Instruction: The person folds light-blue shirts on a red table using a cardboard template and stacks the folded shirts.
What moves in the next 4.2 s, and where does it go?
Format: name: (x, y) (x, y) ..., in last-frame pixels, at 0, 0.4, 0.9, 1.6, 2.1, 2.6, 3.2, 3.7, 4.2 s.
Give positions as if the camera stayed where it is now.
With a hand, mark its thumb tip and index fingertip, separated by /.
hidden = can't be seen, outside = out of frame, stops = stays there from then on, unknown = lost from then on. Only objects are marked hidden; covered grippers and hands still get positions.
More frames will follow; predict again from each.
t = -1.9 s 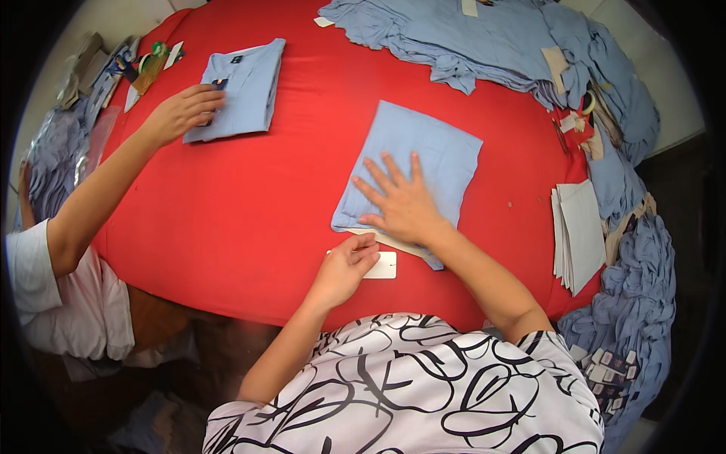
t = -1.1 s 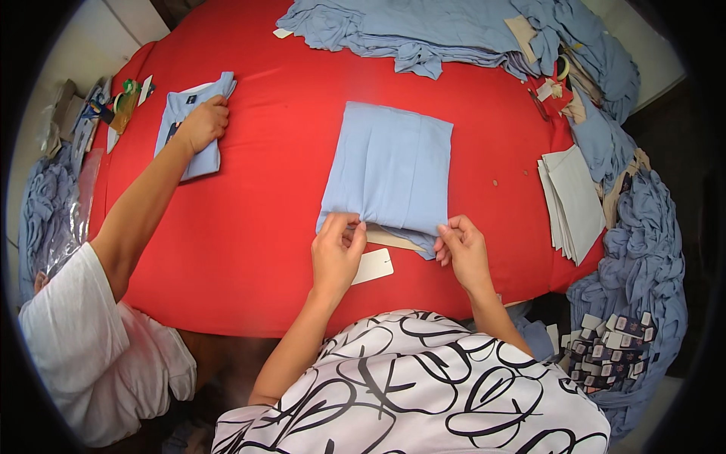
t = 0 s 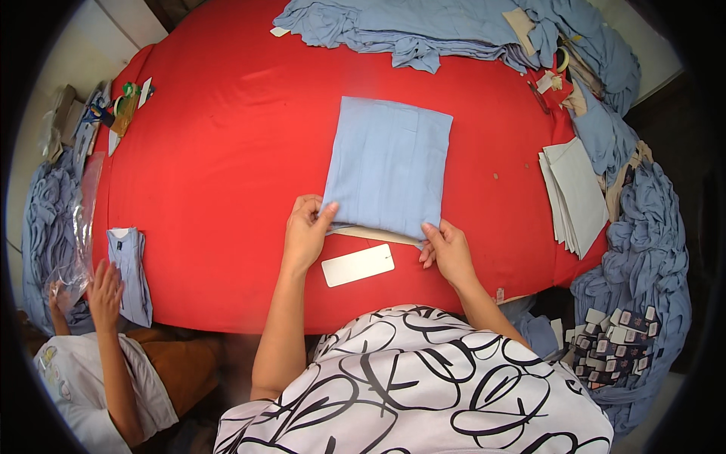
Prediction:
light-blue shirt: (388, 168) (387, 170) (387, 174) (384, 204) (373, 206) (191, 129) (197, 120) (189, 120) (183, 125)
light-blue shirt: (417, 20) (417, 20) (417, 20) (417, 20) (417, 20) (417, 20) (427, 9) (409, 53) (431, 110)
left hand: (335, 206)/(329, 210) (335, 208)/(327, 220) (331, 220)/(315, 222) (289, 146)/(301, 126) (307, 143)/(307, 139) (149, 89)/(152, 82) (201, 106)/(186, 109) (198, 113)/(184, 113) (335, 134)/(327, 130)
right hand: (422, 228)/(424, 236) (421, 229)/(426, 239) (427, 239)/(441, 217) (470, 127)/(458, 119) (403, 134)/(395, 128) (217, 65)/(207, 64) (412, 19)/(423, 23) (358, 207)/(338, 194) (492, 107)/(498, 104)

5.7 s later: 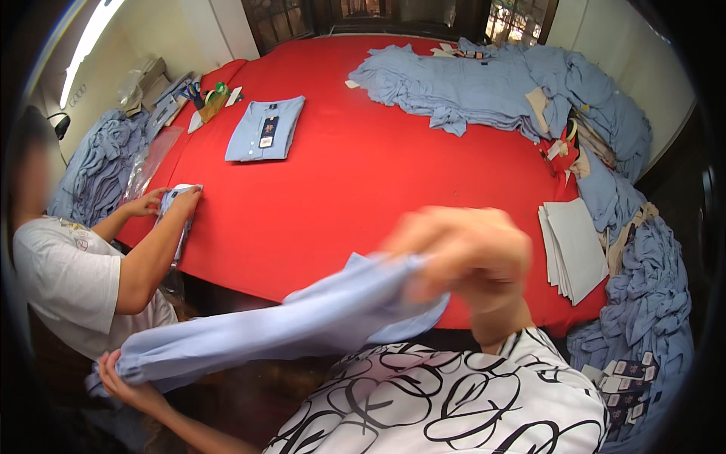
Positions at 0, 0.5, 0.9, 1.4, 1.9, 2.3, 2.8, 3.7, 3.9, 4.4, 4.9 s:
light-blue shirt: (301, 323) (411, 194) (419, 171) (408, 205) (403, 228) (403, 225) (398, 219) (402, 208) (395, 209) (411, 223) (411, 223)
left hand: (123, 352)/(122, 352) (283, 70)/(271, 29) (328, 229)/(317, 205) (279, 293)/(284, 273) (287, 252)/(275, 250) (266, 268)/(260, 269) (309, 164)/(301, 162) (299, 158)/(296, 154) (282, 167)/(283, 161) (300, 187)/(297, 169) (299, 283)/(285, 259)
right hand: (417, 298)/(405, 285) (557, 112)/(559, 104) (485, 255)/(500, 240) (512, 312)/(514, 302) (505, 275)/(520, 260) (521, 281)/(540, 272) (487, 156)/(491, 144) (529, 140)/(533, 137) (499, 175)/(511, 168) (506, 277)/(524, 265) (549, 276)/(569, 262)

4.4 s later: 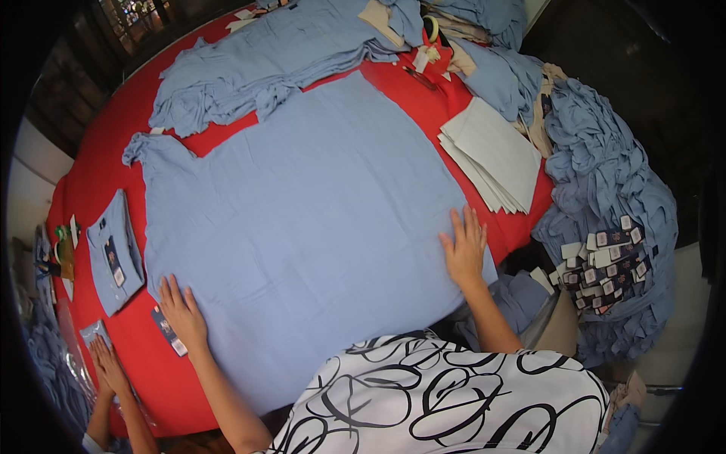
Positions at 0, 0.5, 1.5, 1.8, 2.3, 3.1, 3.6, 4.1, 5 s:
light-blue shirt: (306, 233) (306, 233) (259, 263) (257, 201) (253, 215) (254, 213) (291, 217) (270, 246) (300, 278)
cardboard template sheet: (495, 153) (492, 149) (283, 210) (192, 316) (193, 327) (178, 342) (158, 345) stops
left hand: (184, 290)/(169, 274) (263, 376)/(234, 369) (199, 343)/(196, 345) (188, 348)/(186, 344) (186, 353)/(185, 354) (215, 315)/(191, 309) unknown
right hand: (444, 230)/(455, 207) (486, 197)/(501, 173) (333, 139)/(319, 123) (191, 248)/(183, 243) (196, 253)/(185, 248) (196, 255)/(185, 249) (207, 157)/(202, 133) (172, 171)/(172, 158) (303, 156)/(273, 150)

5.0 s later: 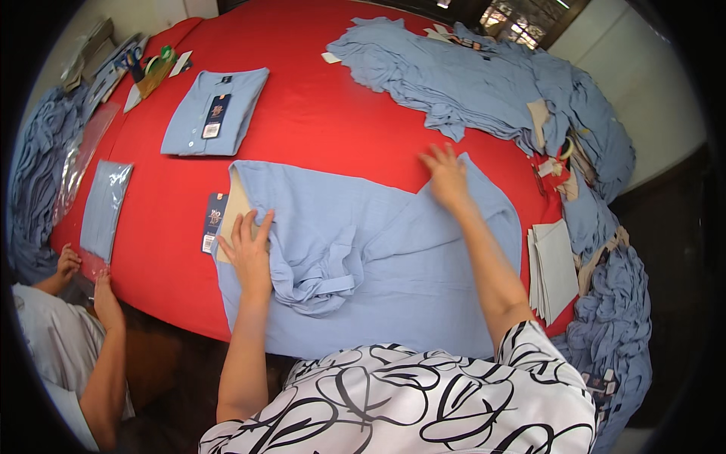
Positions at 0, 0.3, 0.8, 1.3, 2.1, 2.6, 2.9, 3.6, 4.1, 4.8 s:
light-blue shirt: (380, 261) (385, 269) (383, 269) (391, 271) (379, 290) (377, 273) (370, 276) (361, 246) (387, 234) (376, 232)
left hand: (260, 240)/(270, 213) (253, 241)/(255, 220) (256, 243)/(271, 210) (253, 244)/(268, 212) (270, 249)/(261, 230) (282, 261)/(259, 227) (272, 235)/(257, 234) (257, 236)/(244, 227) (247, 217)/(240, 209) (250, 215)/(239, 211)
right hand: (439, 177)/(422, 155) (521, 235)/(526, 227) (485, 229)/(501, 214) (516, 282)/(514, 277) (359, 280)/(341, 261) (336, 314)/(328, 294) (300, 338)/(293, 330) (404, 207)/(408, 191) (518, 269)/(520, 267) (492, 231)/(513, 220)

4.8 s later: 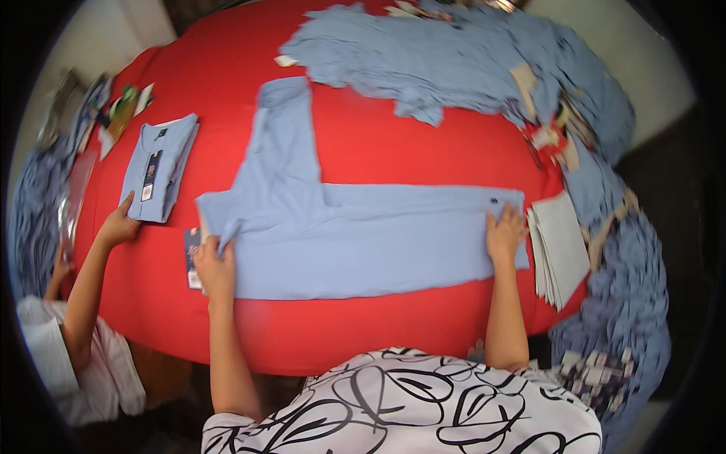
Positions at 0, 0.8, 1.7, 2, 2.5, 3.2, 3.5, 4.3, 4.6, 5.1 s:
light-blue shirt: (357, 238) (321, 241) (369, 240) (341, 243) (324, 241) (256, 237) (266, 217) (311, 222) (315, 223) (308, 220)
cardboard template sheet: (203, 224) (203, 224) (203, 224) (203, 224) (203, 224) (241, 261) (258, 276) (336, 278) (344, 280) (333, 289)
left hand: (228, 242)/(217, 240) (237, 235)/(227, 229) (222, 251)/(228, 240) (221, 250)/(227, 244) (224, 250)/(227, 234) (207, 217)/(196, 214) (219, 235)/(199, 216) (261, 194)/(251, 183) (286, 176)/(267, 169) (274, 177)/(246, 170)
right hand: (488, 214)/(510, 199) (327, 107)/(327, 88) (511, 235)/(522, 232) (452, 224)/(466, 216) (436, 242)/(438, 232) (279, 296)/(271, 247) (334, 194)/(310, 176) (300, 181)/(305, 161) (301, 145)/(305, 146) (330, 231)/(342, 215)

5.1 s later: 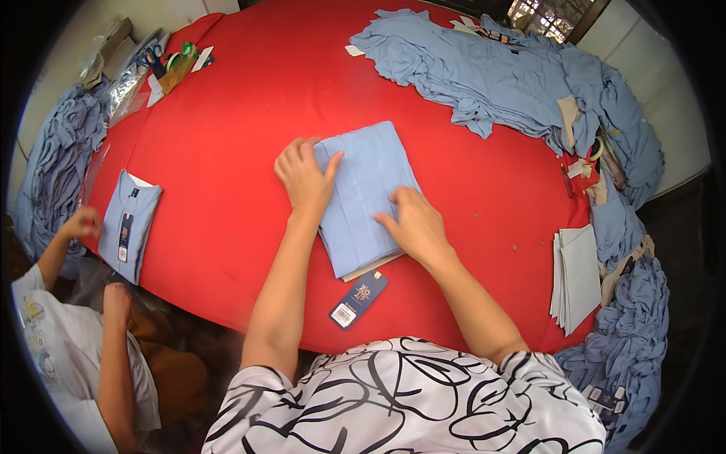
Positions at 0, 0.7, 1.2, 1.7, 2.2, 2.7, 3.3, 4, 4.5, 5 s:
light-blue shirt: (363, 199) (372, 205) (368, 206) (365, 236) (360, 227) (343, 206) (209, 118) (209, 108) stops
light-blue shirt: (482, 72) (482, 72) (482, 72) (482, 72) (482, 72) (482, 72) (480, 62) (423, 206) (395, 312) (447, 349)
cardboard template sheet: (372, 268) (394, 258) (411, 250) (358, 148) (356, 161) (348, 146) hidden hidden hidden hidden
left hand: (338, 152)/(314, 139) (358, 274)/(343, 251) (345, 277)/(350, 263) (296, 158)/(304, 146) (320, 164)/(318, 164) (308, 148)/(308, 143) (193, 73)/(194, 68) (306, 193)/(306, 174) (288, 316)/(260, 300) (136, 127)/(134, 106)
right hand: (381, 213)/(395, 201) (411, 238)/(421, 236) (423, 226)/(430, 210) (421, 165)/(419, 161) (380, 225)/(386, 197) (405, 192)/(414, 182) (474, 83)/(477, 84) (461, 214)/(469, 193) (426, 185)/(432, 173) (629, 180)/(624, 166)

